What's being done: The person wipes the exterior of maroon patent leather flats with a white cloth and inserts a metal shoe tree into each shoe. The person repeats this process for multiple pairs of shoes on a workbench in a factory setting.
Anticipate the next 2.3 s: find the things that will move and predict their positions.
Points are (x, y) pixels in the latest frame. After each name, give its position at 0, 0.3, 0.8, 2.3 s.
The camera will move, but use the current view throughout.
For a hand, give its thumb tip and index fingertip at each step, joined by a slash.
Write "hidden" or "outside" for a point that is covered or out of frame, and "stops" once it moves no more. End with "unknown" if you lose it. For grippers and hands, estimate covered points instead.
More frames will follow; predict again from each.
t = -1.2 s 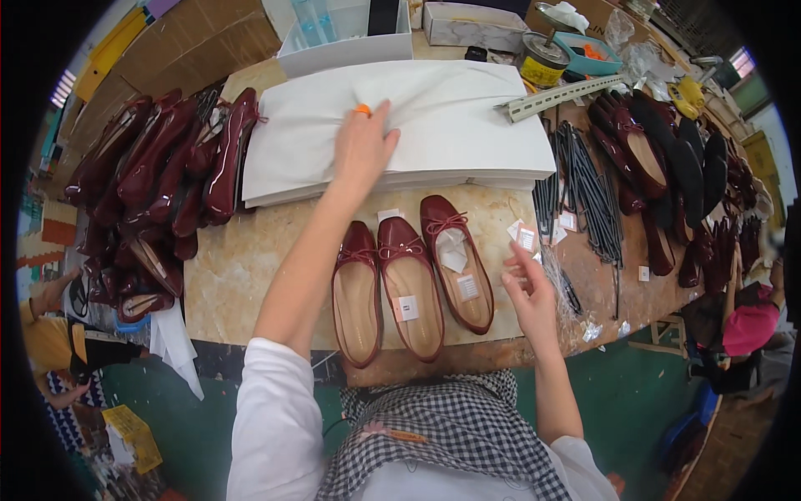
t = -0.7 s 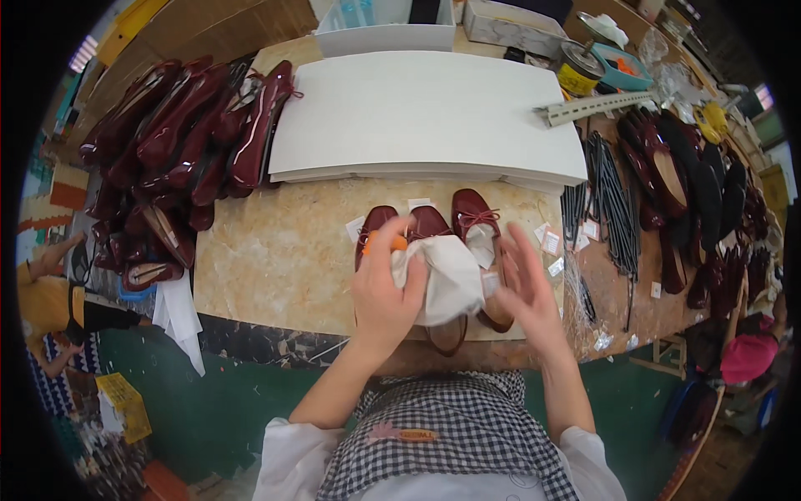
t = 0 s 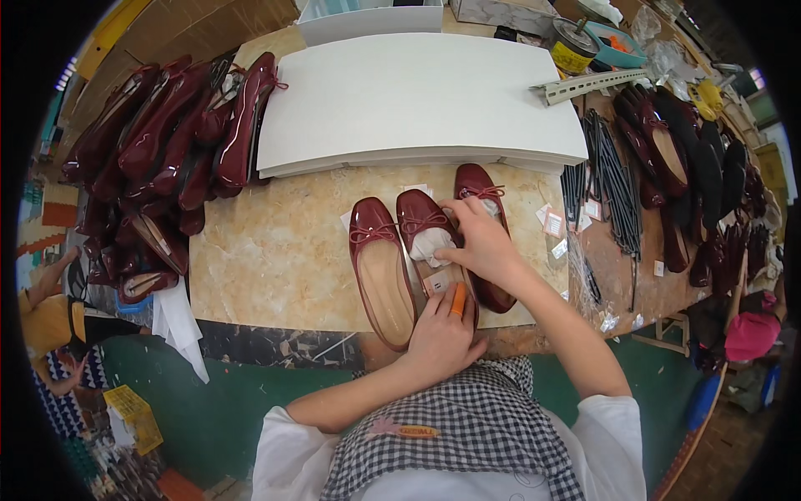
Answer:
white tissue paper sheet: (419, 98) (419, 98) (524, 237) (371, 240)
left hand: (485, 338)/(469, 296) (456, 158)/(436, 130) (510, 335)/(503, 326) (365, 291)/(354, 260)
right hand: (437, 246)/(437, 206) (448, 247)/(448, 207) (533, 258)/(505, 246) (595, 187)/(599, 180)

